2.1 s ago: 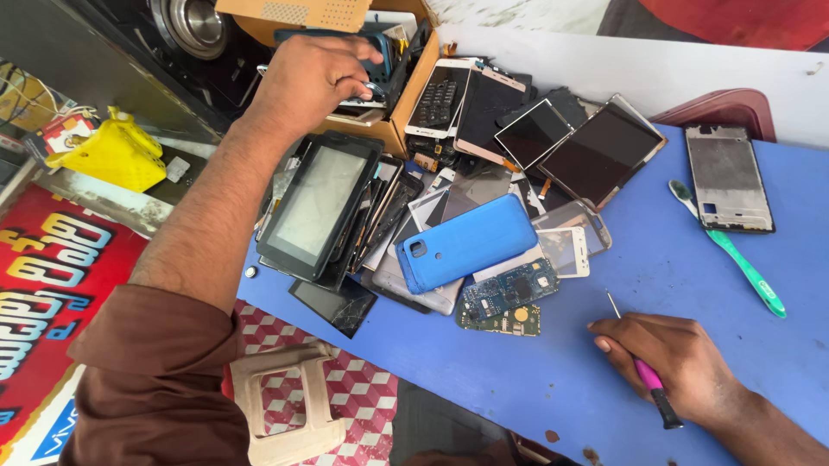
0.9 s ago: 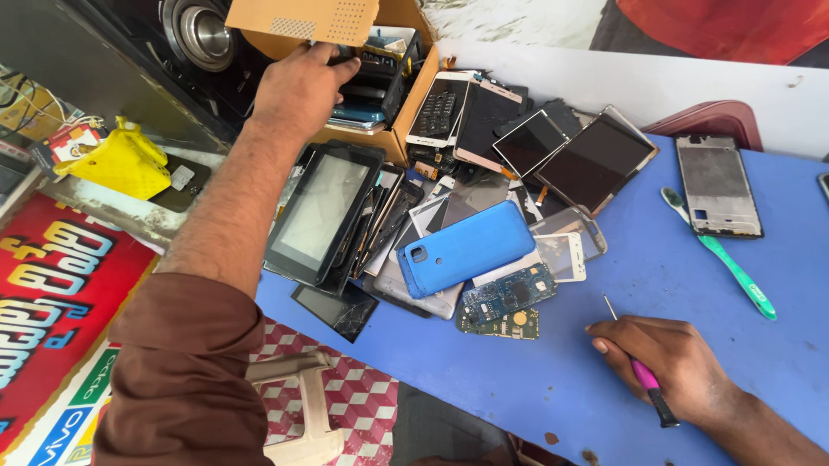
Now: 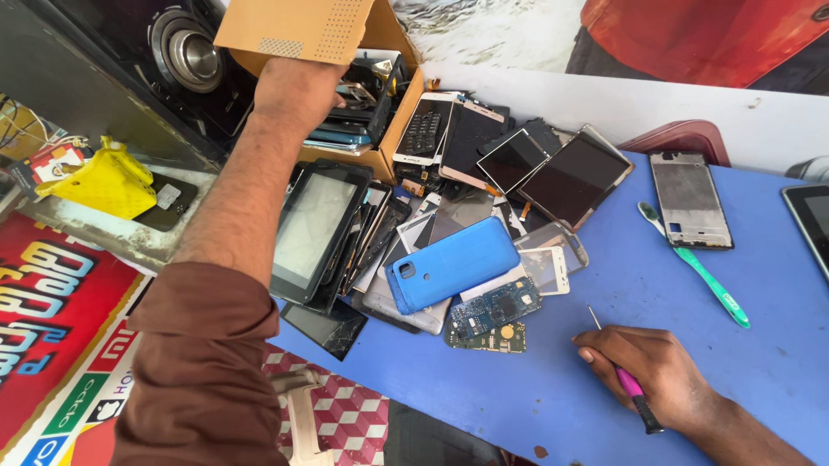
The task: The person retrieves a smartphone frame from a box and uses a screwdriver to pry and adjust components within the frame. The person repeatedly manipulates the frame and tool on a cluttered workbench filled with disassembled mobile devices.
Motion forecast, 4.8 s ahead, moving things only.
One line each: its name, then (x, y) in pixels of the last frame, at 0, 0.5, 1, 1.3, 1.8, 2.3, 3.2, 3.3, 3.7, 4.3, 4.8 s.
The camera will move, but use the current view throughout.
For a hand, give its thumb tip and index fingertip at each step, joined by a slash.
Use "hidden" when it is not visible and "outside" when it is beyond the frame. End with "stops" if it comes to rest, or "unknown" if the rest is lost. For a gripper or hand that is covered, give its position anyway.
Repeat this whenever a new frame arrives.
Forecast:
pink and black screwdriver: (627, 381) (624, 383) (626, 383) (628, 383) (640, 381) (703, 337) (752, 323) (748, 327) (717, 333) (710, 327) (689, 335)
gold smartphone frame: hidden hidden (346, 70) (336, 61) (424, 161) (627, 266) (679, 252) (667, 256) (627, 272) (625, 256) (596, 258)
black smartphone frame: hidden hidden hidden (334, 51) (415, 157) (613, 257) (593, 239) (596, 234) (602, 232) (617, 257) (606, 262)
left hand: (339, 99)/(338, 62) (342, 70)/(340, 45) (314, 52)/(323, 38) (315, 40)/(310, 26) (387, 146)/(375, 148) (608, 229)/(580, 231) (573, 210)/(563, 217) (577, 205)/(561, 214) (584, 211)/(570, 216) (603, 236)/(575, 226) (594, 227)/(581, 204)
right hand: (583, 353)/(582, 345) (581, 356)/(580, 347) (582, 357)/(582, 348) (585, 357)/(584, 348) (592, 349)/(595, 333) (660, 318)/(652, 292) (714, 279)/(712, 279) (707, 283)/(706, 283) (673, 297)/(673, 295) (663, 305)/(657, 293) (641, 308)/(638, 300)

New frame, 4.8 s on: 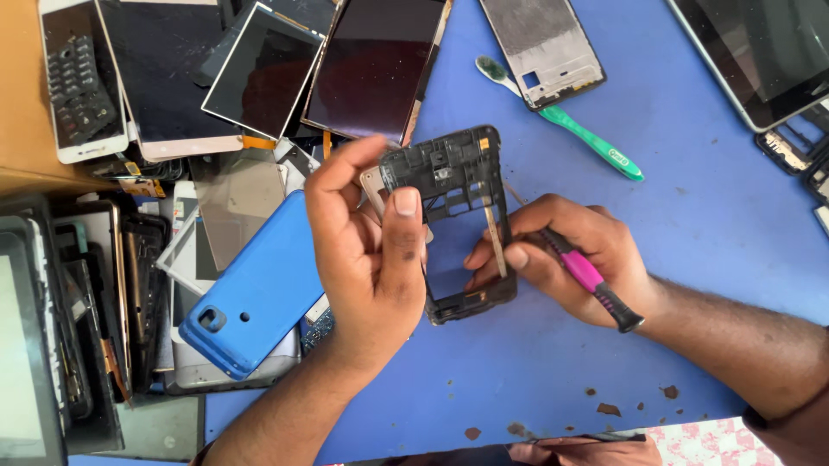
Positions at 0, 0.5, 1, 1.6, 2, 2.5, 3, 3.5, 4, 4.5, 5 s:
pink and black screwdriver: (578, 265) (647, 196) (612, 231) (648, 204) (701, 154) (587, 252) (611, 259) (649, 322) (572, 306) stops
gold smartphone frame: (437, 225) (414, 223) (411, 221) (373, 206) (398, 210) (423, 200) (438, 223) (390, 201) (391, 210) (382, 206) (373, 216)
black smartphone frame: (451, 224) (575, 110) (510, 165) (525, 147) (566, 121) stops
left hand: (409, 199)/(377, 161) (345, 191)/(368, 161) (341, 191)/(357, 162) (285, 178)/(299, 157) (324, 179)/(326, 166) (335, 183)/(348, 168) (505, 254)/(513, 209) (422, 200)/(464, 161) (413, 200)/(468, 164) (433, 208)/(475, 161) (463, 211)/(474, 166)
right hand: (516, 253)/(509, 239) (612, 150)/(590, 148) (561, 191)/(549, 183) (594, 148)/(597, 138) (693, 88)/(692, 66) (520, 237)/(520, 194) (540, 232)/(541, 201) (607, 305)/(546, 243) (522, 287)/(526, 262) (524, 271)/(518, 235) (523, 274)/(512, 234)

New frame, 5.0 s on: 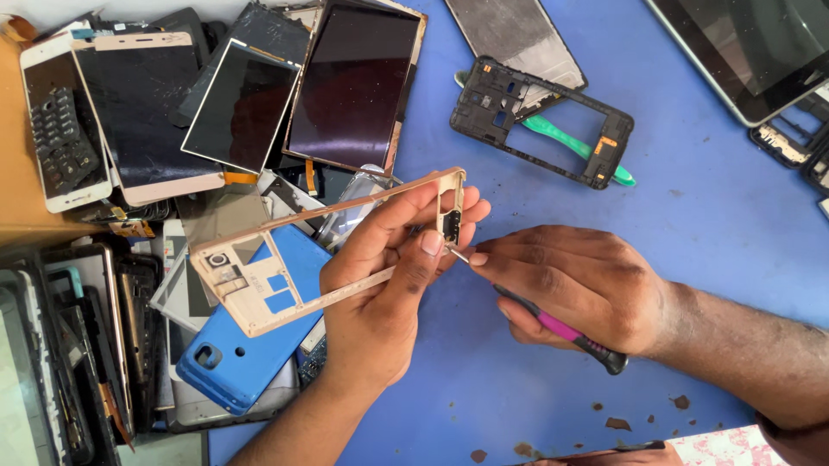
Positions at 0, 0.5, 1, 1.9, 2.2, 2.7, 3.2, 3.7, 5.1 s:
pink and black screwdriver: (551, 321) (558, 322) (549, 328) (537, 340) (540, 318) (549, 333) (538, 333) (528, 338) (541, 332)
gold smartphone frame: (337, 249) (344, 268) (348, 280) (357, 295) (368, 285) (343, 269) (348, 268) (353, 279) (348, 269)
left hand: (431, 236)/(440, 185) (424, 241)/(449, 179) (429, 249)/(446, 186) (433, 255)/(455, 194) (447, 262)/(467, 199) (415, 244)/(438, 187) (420, 241)/(449, 189) (419, 244)/(449, 193) (409, 244)/(438, 189)
right hand: (502, 293)/(484, 256) (505, 287)/(490, 248) (501, 290)/(486, 246) (492, 299)/(488, 251) (498, 279)/(499, 233) (503, 291)/(490, 252) (491, 291)/(484, 250) stops

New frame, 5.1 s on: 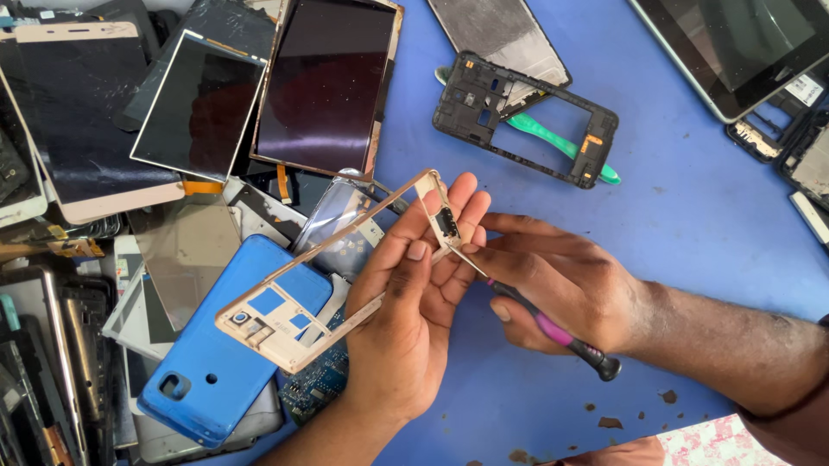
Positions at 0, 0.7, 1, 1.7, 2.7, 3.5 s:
pink and black screwdriver: (547, 325) (536, 326) (536, 321) (554, 312) (530, 316) (600, 241)
gold smartphone frame: (346, 271) (353, 283) (350, 283) (348, 267) (356, 275) (407, 217)
left hand: (411, 241)/(436, 183) (423, 244)/(446, 187) (425, 247)/(445, 189) (415, 235)/(435, 180) (403, 247)/(437, 182) (395, 243)/(424, 211)
right hand: (498, 295)/(485, 246) (488, 281)/(480, 242) (488, 276)/(486, 239) (499, 285)/(489, 253) (484, 278)/(485, 254) (554, 219)/(602, 129)

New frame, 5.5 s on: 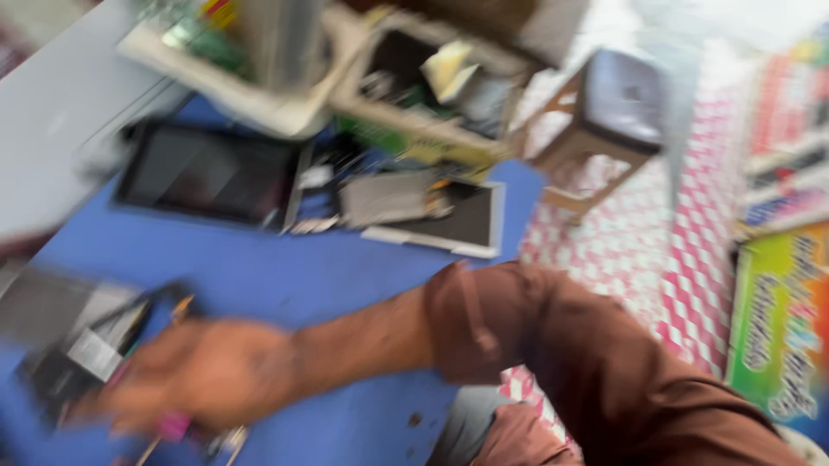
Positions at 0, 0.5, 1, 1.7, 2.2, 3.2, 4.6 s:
pink and black screwdriver: (171, 423) (177, 440) (200, 407) (400, 408) (378, 419) (379, 433) (375, 446)
right hand: (140, 432)/(86, 414) outside/(123, 459) (157, 423)/(138, 415) (369, 412)/(354, 395) (344, 431)/(332, 429) (353, 444)/(341, 445) (350, 461)/(327, 455)

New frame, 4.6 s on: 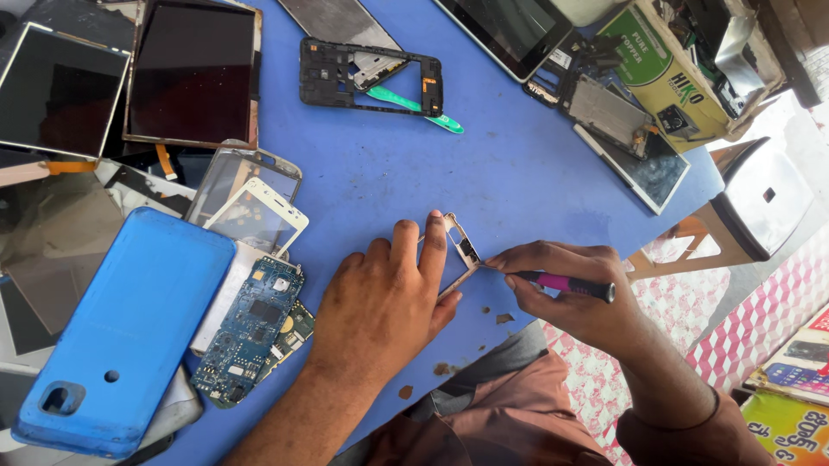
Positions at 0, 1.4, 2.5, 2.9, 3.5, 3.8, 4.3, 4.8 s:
pink and black screwdriver: (552, 281) (540, 288) (567, 241) (538, 233) (537, 276) (522, 315) (527, 316) (529, 299)
gold smartphone frame: (408, 272) (413, 270) (408, 270) (405, 270) (408, 274) (406, 277) (408, 259) (409, 254)
left hand: (454, 300)/(434, 213) (451, 296)/(426, 211) (462, 291)/(432, 203) (461, 291)/(441, 226) (462, 292)/(442, 219) (464, 279)/(433, 204) (469, 263)/(438, 196) (469, 259)/(439, 190)
right hand: (510, 282)/(501, 263) (497, 277)/(496, 260) (525, 255)/(581, 190) (499, 244)/(565, 195) (500, 290)/(508, 273) (505, 341)/(486, 306) (512, 312)/(497, 297) (514, 296)/(491, 266)

